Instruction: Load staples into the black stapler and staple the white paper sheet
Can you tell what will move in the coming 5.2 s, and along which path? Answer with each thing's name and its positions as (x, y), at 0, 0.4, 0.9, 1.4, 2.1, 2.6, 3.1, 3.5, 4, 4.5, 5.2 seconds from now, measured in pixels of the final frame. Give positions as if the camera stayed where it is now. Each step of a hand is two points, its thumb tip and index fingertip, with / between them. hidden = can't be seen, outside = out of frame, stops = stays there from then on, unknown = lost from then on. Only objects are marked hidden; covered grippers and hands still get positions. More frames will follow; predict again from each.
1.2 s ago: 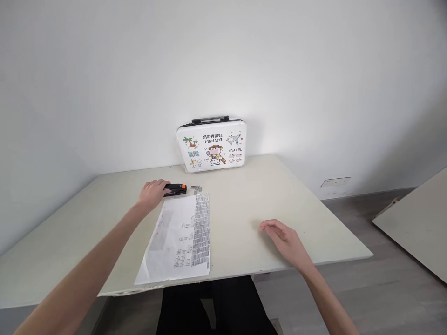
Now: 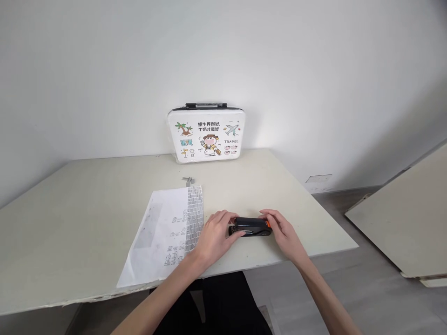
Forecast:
strip of metal staples: hidden hidden hidden (179, 175) (225, 225) (228, 227) (230, 226) (232, 228) (227, 226) stops
left hand: (243, 233)/(240, 221) (236, 229)/(230, 230) (193, 186)/(190, 185) (178, 177)/(177, 180) (221, 226)/(223, 226) (228, 226)/(222, 236) (233, 226)/(226, 237) (230, 226)/(230, 232) (225, 222)/(231, 222) (224, 227)/(229, 226) (228, 228)/(231, 229)

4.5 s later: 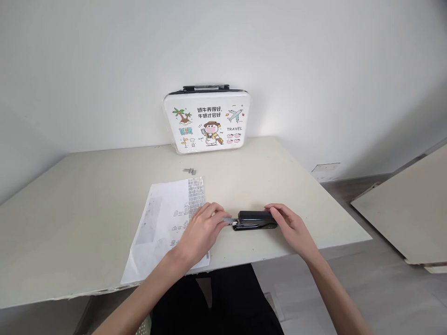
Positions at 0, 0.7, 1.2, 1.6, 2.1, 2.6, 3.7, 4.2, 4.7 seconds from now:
black stapler with orange button: (256, 220) (256, 220) (255, 223) (256, 223) (255, 223) (257, 222) (255, 226) (249, 230) (243, 233)
white printed paper sheet: (169, 226) (169, 226) (169, 226) (169, 226) (169, 226) (175, 226) (188, 220) (183, 221) (180, 222)
left hand: (227, 221)/(233, 220) (232, 222)/(234, 222) (234, 233)/(234, 229) (245, 232)/(240, 225) (228, 232)/(228, 219) (201, 274)/(199, 229) (233, 269)/(240, 242) (240, 277)/(245, 239) (239, 279)/(246, 242)
right hand: (273, 210)/(266, 211) (273, 210)/(266, 211) (266, 218)/(259, 213) (265, 223)/(257, 213) (264, 222)/(258, 214) (265, 223)/(261, 217) (264, 218)/(257, 218) (241, 204)/(238, 214) (231, 211)/(227, 214)

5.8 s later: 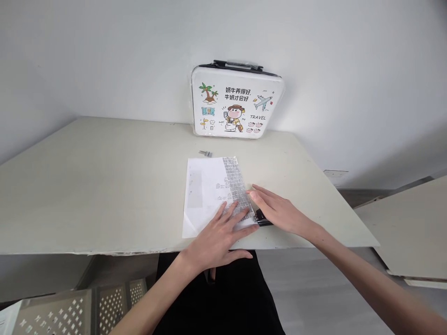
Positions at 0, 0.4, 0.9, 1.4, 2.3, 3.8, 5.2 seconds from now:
black stapler with orange button: (263, 218) (261, 218) (261, 218) (263, 218) (260, 219) (283, 214) (284, 213)
white printed paper sheet: (215, 195) (215, 194) (215, 194) (214, 194) (213, 195) (218, 195) (183, 195)
left hand: (254, 259)/(262, 227) (254, 259)/(262, 226) (253, 259)/(262, 227) (253, 258)/(261, 227) (254, 259)/(261, 227) (248, 254)/(257, 228) (162, 213)/(167, 201)
right hand: (255, 195)/(245, 199) (252, 196)/(244, 197) (252, 197)/(244, 197) (254, 195)/(245, 196) (251, 197)/(245, 196) (284, 218)/(285, 211) (283, 217)/(284, 211)

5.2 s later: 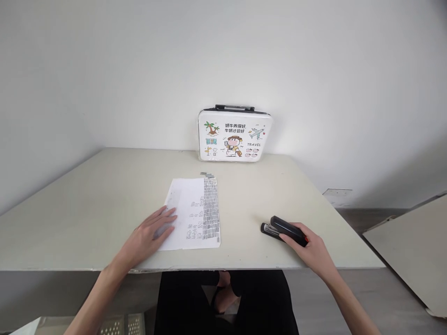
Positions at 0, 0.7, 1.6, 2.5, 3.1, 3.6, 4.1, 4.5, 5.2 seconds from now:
black stapler with orange button: (284, 231) (302, 221) (283, 228) (239, 225) (241, 227) (238, 242) (256, 236) (235, 216) (192, 182)
white printed paper sheet: (192, 213) (247, 219) (303, 209) stops
left hand: (174, 230)/(178, 219) (226, 237)/(231, 224) (240, 221)/(245, 210) (206, 215)/(207, 208) (202, 212)/(205, 209) (211, 218)/(221, 212) (212, 229)/(212, 212) (193, 218)/(195, 211) (170, 222)/(176, 216)
right hand: (283, 234)/(285, 229) (301, 223)/(303, 219) (282, 232)/(281, 226) (259, 219)/(250, 216) (243, 232)/(244, 226) (249, 250)/(236, 251) (265, 246)/(262, 237) (236, 221)/(239, 213) (195, 185)/(195, 179)

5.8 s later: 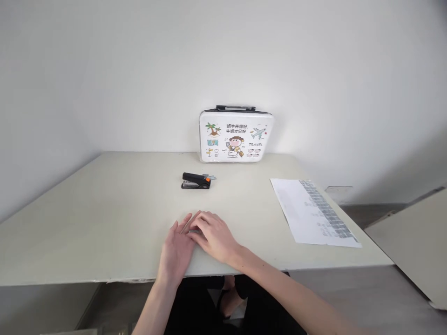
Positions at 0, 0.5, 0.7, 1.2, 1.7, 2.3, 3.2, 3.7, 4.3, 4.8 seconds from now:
white printed paper sheet: (312, 211) (312, 211) (312, 211) (312, 211) (312, 211) (312, 211) (312, 211) (302, 209) (302, 212) (301, 213)
strip of metal staples: (190, 231) (258, 218) (282, 213) (334, 203) (331, 207) stops
left hand: (181, 222)/(191, 214) (185, 221)/(190, 212) (184, 221)/(189, 214) (185, 220)/(188, 214) (219, 220)/(216, 225) (215, 223)/(213, 230) (218, 225)/(214, 232) stops
right hand: (189, 233)/(191, 233) (318, 207)/(317, 210) (313, 207)/(310, 208) (330, 205)/(331, 202) (267, 234)/(264, 237) (269, 234)/(266, 238) (271, 232)/(270, 240) (301, 220)/(298, 209) (299, 198)/(298, 184) (292, 203)/(292, 190)

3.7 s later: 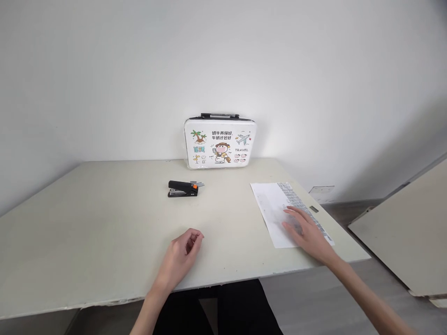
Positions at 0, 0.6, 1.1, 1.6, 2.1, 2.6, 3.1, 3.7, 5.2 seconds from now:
black stapler with orange button: (183, 189) (183, 189) (183, 189) (183, 189) (183, 189) (179, 191) (210, 195) (258, 230) (260, 229)
white printed paper sheet: (286, 213) (288, 215) (287, 216) (276, 231) (211, 262) (172, 265) (172, 265) (163, 248) (167, 241)
left hand: (203, 237)/(201, 245) (203, 238)/(201, 245) (203, 237)/(201, 245) (203, 237)/(201, 245) (196, 236)/(196, 222) (165, 237)/(168, 219) (164, 238)/(167, 220) (160, 224)/(164, 205) (242, 232)/(241, 230)
right hand: (287, 224)/(284, 213) (285, 201)/(284, 188) (279, 208)/(278, 194) (267, 219)/(265, 201) (203, 241)/(211, 217) (185, 207)/(185, 190) (215, 199)/(216, 193) (271, 233)/(266, 225) (265, 235)/(265, 221)

